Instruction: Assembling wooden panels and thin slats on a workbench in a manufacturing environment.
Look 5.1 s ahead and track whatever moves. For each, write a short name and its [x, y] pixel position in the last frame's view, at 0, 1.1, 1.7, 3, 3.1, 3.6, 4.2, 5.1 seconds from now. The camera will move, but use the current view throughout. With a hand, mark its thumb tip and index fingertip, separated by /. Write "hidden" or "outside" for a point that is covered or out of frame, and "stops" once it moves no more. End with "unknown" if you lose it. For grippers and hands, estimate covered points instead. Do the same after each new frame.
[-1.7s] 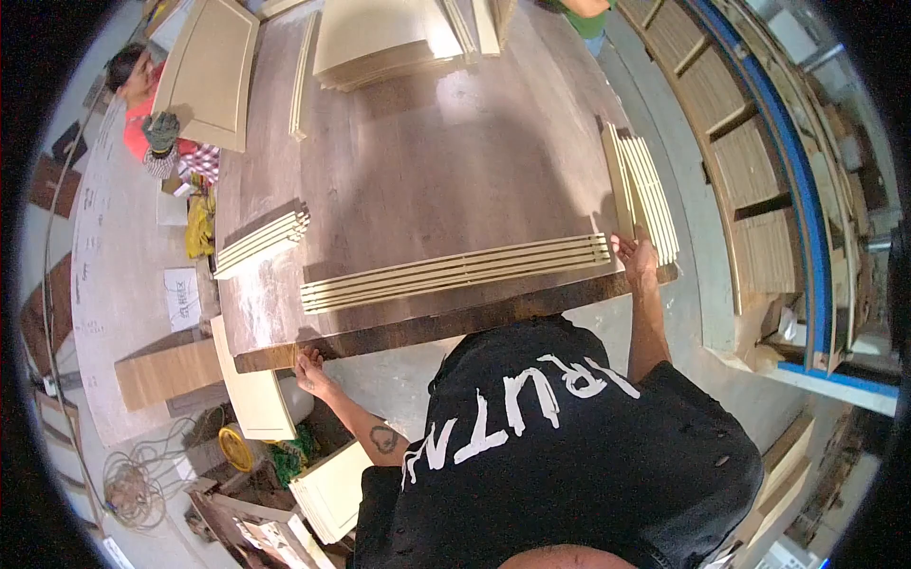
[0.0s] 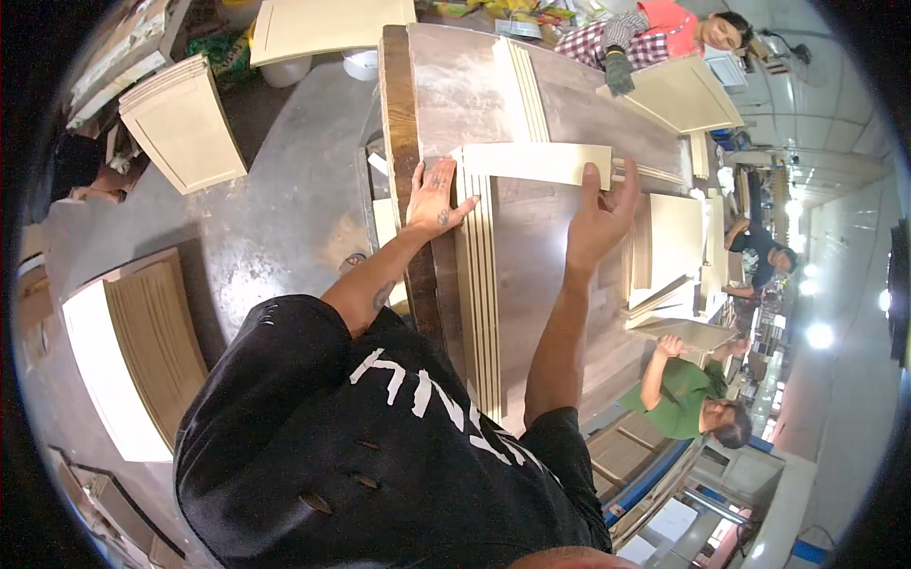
short cream wooden rail with dowels: [541, 162] [516, 139] [519, 140] [567, 167] [525, 165] [521, 160] [515, 130] [526, 109]
long grooved wooden slat: [467, 292] [467, 292] [467, 292] [479, 287] [469, 294] [450, 293] [428, 300] [433, 277]
left hand: [475, 200]/[449, 159] [478, 201]/[452, 161] [442, 202]/[422, 170] [418, 206]/[413, 178] [421, 206]/[418, 177] [531, 154]/[518, 99] [549, 108]/[549, 76] [565, 98]/[563, 61]
right hand: [595, 168]/[625, 161] [558, 124]/[596, 109] [559, 120]/[595, 108] [610, 138]/[589, 141] [573, 138]/[561, 139] [470, 238]/[491, 221] [454, 369]/[459, 368] [449, 358]/[460, 359]

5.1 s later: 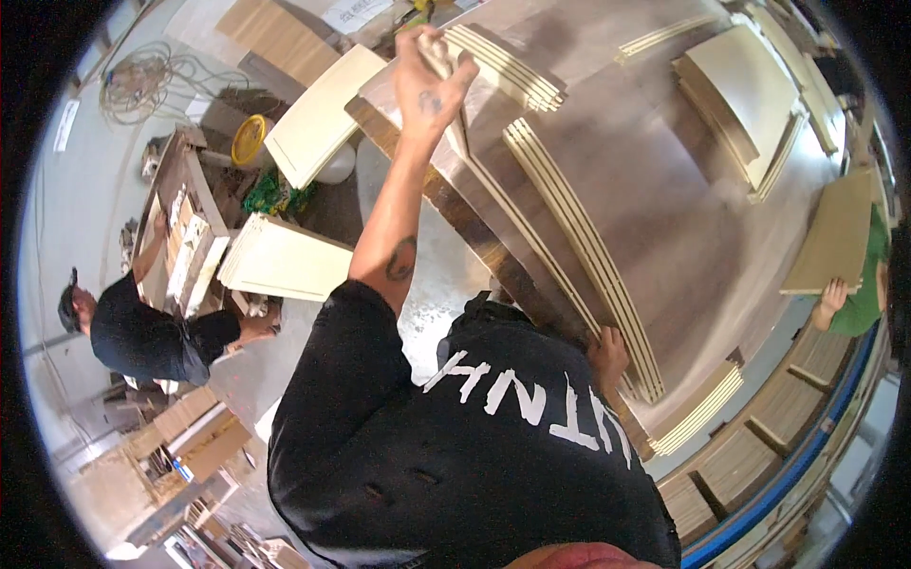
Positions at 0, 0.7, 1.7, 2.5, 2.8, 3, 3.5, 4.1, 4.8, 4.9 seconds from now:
short cream wooden rail with dowels: [450, 100] [376, 86] [314, 180] [381, 111] [382, 109] [383, 107] [393, 100] [409, 102] [427, 113] [434, 117]
long grooved wooden slat: [548, 263] [565, 246] [551, 240] [554, 254] [553, 256] [553, 257] [553, 253] [557, 256] [555, 264] [556, 268]
left hand: [468, 59]/[431, 36] [268, 30]/[248, 17] [210, 211]/[209, 182] [313, 69]/[312, 75] [316, 59]/[315, 68] [319, 58]/[316, 67] [332, 48]/[326, 58] [350, 39]/[331, 44] [406, 44]/[383, 32] [416, 52]/[395, 41]

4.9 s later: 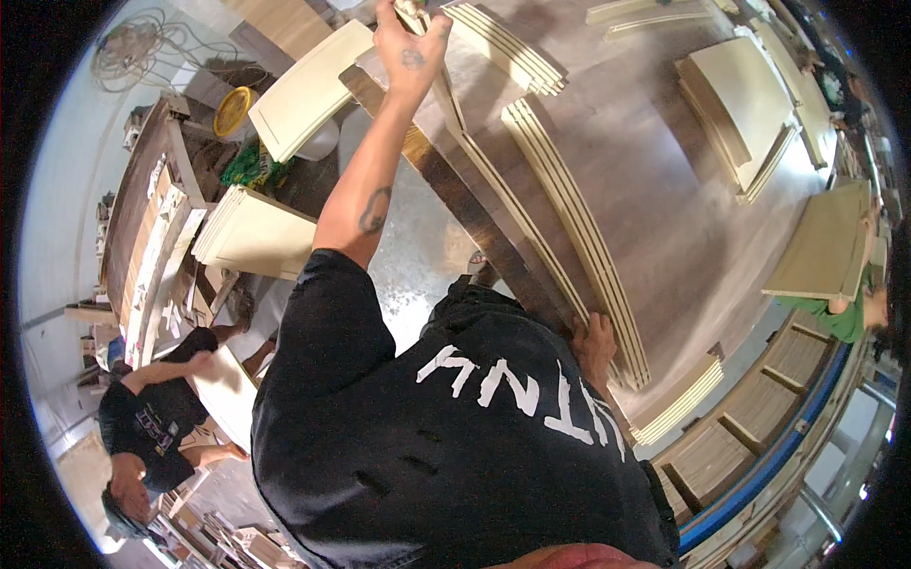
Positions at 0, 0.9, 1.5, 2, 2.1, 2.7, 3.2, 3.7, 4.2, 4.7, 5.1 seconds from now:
short cream wooden rail with dowels: [443, 85] [426, 56] [472, 105] [457, 76] [464, 77] [469, 105] [457, 108] [438, 109] [445, 119] [462, 101] [472, 103]
long grooved wooden slat: [545, 252] [536, 226] [572, 271] [583, 255] [591, 264] [589, 264] [575, 279] [561, 271] [571, 288] [562, 280] [542, 266]
large flat cream panel: [740, 92] [740, 92] [740, 92] [740, 92] [740, 92] [775, 98] [772, 116] [754, 108] [736, 181] [723, 239] [691, 244]
left hand: [433, 18]/[413, 6] [449, 45]/[419, 17] [476, 70]/[440, 41] [486, 60]/[441, 34] [485, 64]/[442, 36] [460, 77]/[425, 50] [456, 69]/[425, 48] [440, 72]/[411, 53] [430, 79]/[403, 57] [463, 83]/[448, 49] [475, 38]/[480, 55]
right hand: [580, 320]/[590, 321] [575, 328]/[588, 324] [580, 350]/[589, 339] [649, 283]/[655, 280] [662, 247]/[670, 240] [696, 133]/[726, 121] [703, 167]/[718, 173] [725, 174]/[722, 180] [737, 221]/[730, 215] [757, 303]/[758, 297] [728, 299]/[733, 291]

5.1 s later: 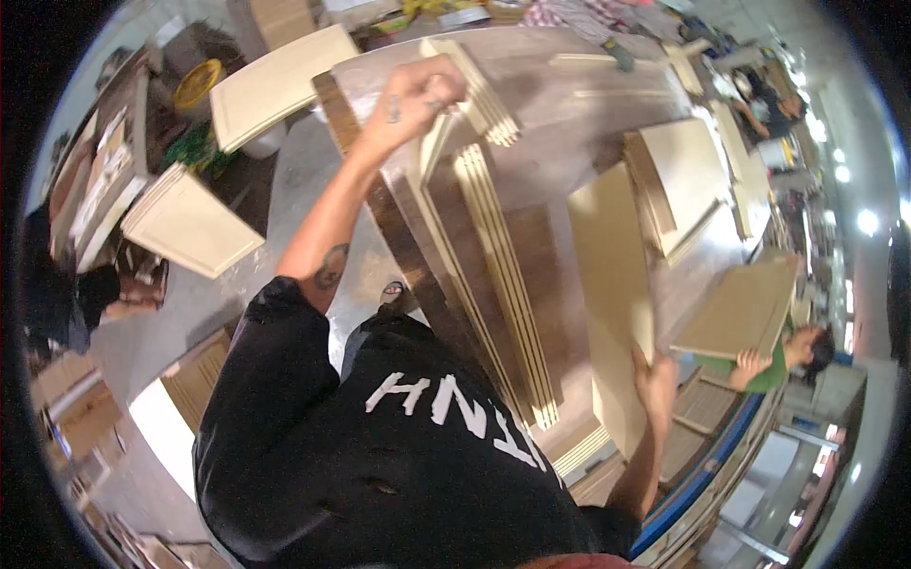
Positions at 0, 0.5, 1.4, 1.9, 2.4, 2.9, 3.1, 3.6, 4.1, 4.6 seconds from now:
short cream wooden rail with dowels: [434, 139] [421, 143] [407, 150] [427, 130] [441, 100] [431, 97] [441, 99] [442, 140] [440, 124] [419, 134]
long grooved wooden slat: [470, 306] [460, 308] [441, 311] [457, 325] [454, 312] [458, 282] [462, 280] [482, 291] [493, 319] [480, 334]
large flat cream panel: [612, 299] [501, 306] [468, 296] [478, 274] [488, 269] [486, 241] [489, 243] [507, 247] [514, 318] [493, 342]
left hand: [458, 79]/[454, 95] [446, 72]/[451, 81] [451, 67]/[440, 93] [415, 55]/[461, 82] [503, 100]/[468, 51] [480, 93]/[453, 79] [496, 91]/[469, 86] [464, 89]/[450, 85] [451, 80]/[445, 80] [416, 61]/[425, 72]
right hand: [640, 349]/[645, 342] [576, 417]/[577, 407] [554, 381]/[559, 373] [558, 376]/[559, 365] [552, 378]/[558, 368] [550, 367]/[555, 353] [556, 362]/[564, 354] [548, 356]/[558, 352] [741, 568]/[756, 557] [641, 507]/[638, 498]

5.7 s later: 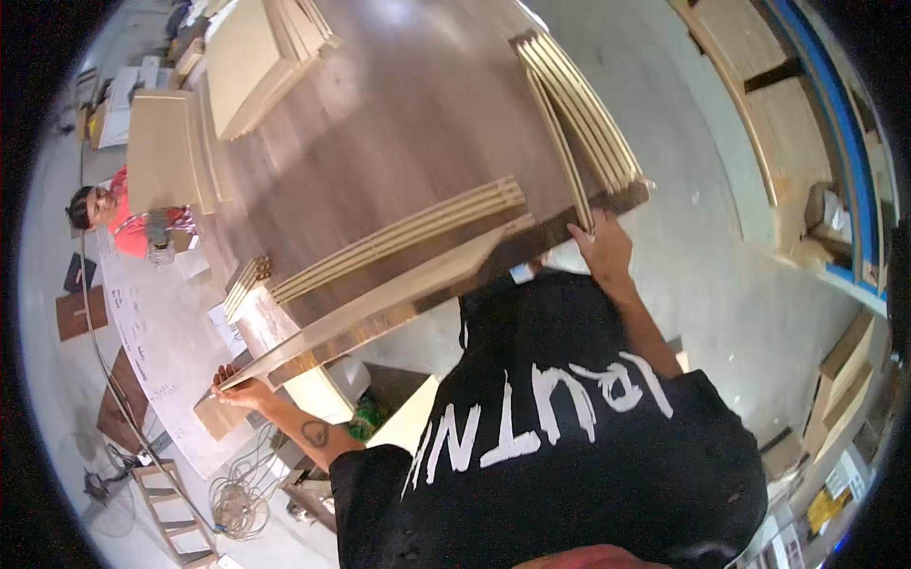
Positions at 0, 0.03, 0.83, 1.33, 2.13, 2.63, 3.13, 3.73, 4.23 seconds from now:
short cream wooden rail with dowels: [256, 370] [255, 368] [248, 354] [241, 350] [244, 349] [249, 357] [258, 355] [250, 358] [226, 368]
long grooved wooden slat: [413, 289] [413, 285] [397, 278] [398, 280] [401, 275] [410, 279] [402, 280] [404, 301] [420, 277]
large flat cream panel: [399, 293] [399, 289] [380, 269] [375, 260] [379, 262] [392, 269] [388, 295] [324, 303] [393, 264]
short cream wooden rail with dowels: [562, 149] [564, 150] [563, 172] [543, 177] [509, 206] [517, 226] [492, 244] [470, 216] [463, 232]
left hand: [211, 399]/[216, 377] [212, 401]/[217, 378] [208, 377]/[211, 363] [206, 370]/[210, 357] [208, 373]/[212, 360] [211, 376]/[215, 365] [215, 381]/[218, 366] [197, 327]/[195, 314] [192, 357]/[188, 345]
right hand: [576, 227]/[591, 226] [574, 223]/[588, 223] [621, 122]/[615, 109] [568, 130]/[562, 119] [520, 215]/[496, 188] [536, 239]/[509, 219] [522, 225]/[516, 247] [440, 203]/[446, 210] [427, 227]/[448, 204]

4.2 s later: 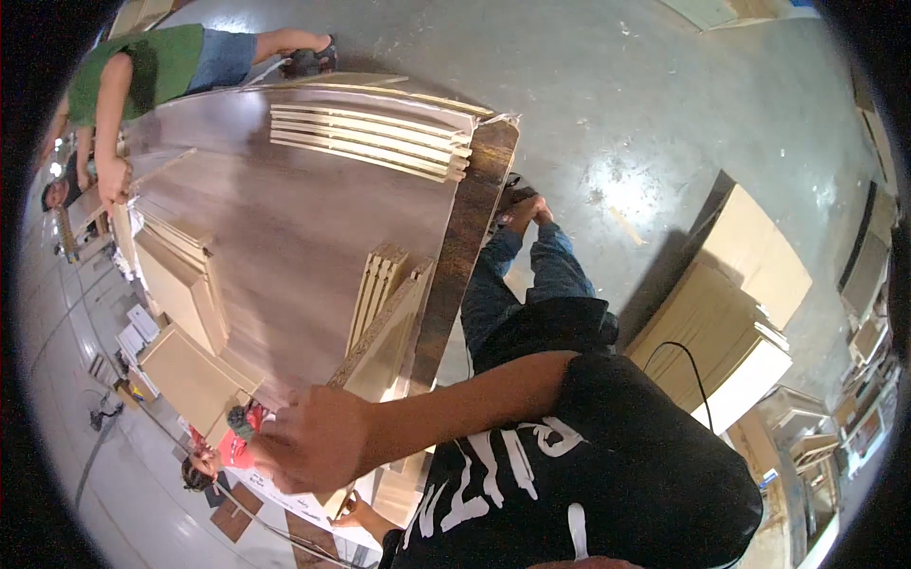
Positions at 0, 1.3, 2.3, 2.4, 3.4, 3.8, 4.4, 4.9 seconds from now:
short cream wooden rail with dowels: [342, 501] [365, 481] [371, 478] [370, 477] [360, 498] [358, 484] [364, 488] [369, 491]
long grooved wooden slat: [401, 363] [357, 410] [377, 367] [376, 366] [334, 451] [334, 466] [398, 398] [395, 435]
large flat cream panel: [373, 373] [386, 440] [425, 434] [422, 433] [374, 484] [344, 472] [387, 404] [378, 432]
short cream wooden rail with dowels: [377, 334] [344, 431] [346, 391] [343, 389] [359, 449] [362, 371] [405, 306] [370, 417]
long grooved wooden slat: [382, 296] [382, 296] [382, 296] [382, 296] [382, 296] [382, 296] [380, 324] [333, 301]
left hand: [313, 511]/[307, 504] [352, 524]/[346, 507] [343, 507]/[340, 496] [341, 505]/[338, 495] [348, 528]/[344, 513] [349, 519]/[345, 502] [354, 507]/[350, 498] [352, 509]/[349, 502]
right hand: [277, 467]/[273, 444] [354, 470]/[339, 421] [293, 473]/[300, 430] [289, 466]/[299, 426] [328, 476]/[320, 409] [281, 342]/[316, 360] [361, 303]/[366, 283] [332, 273]/[333, 248]

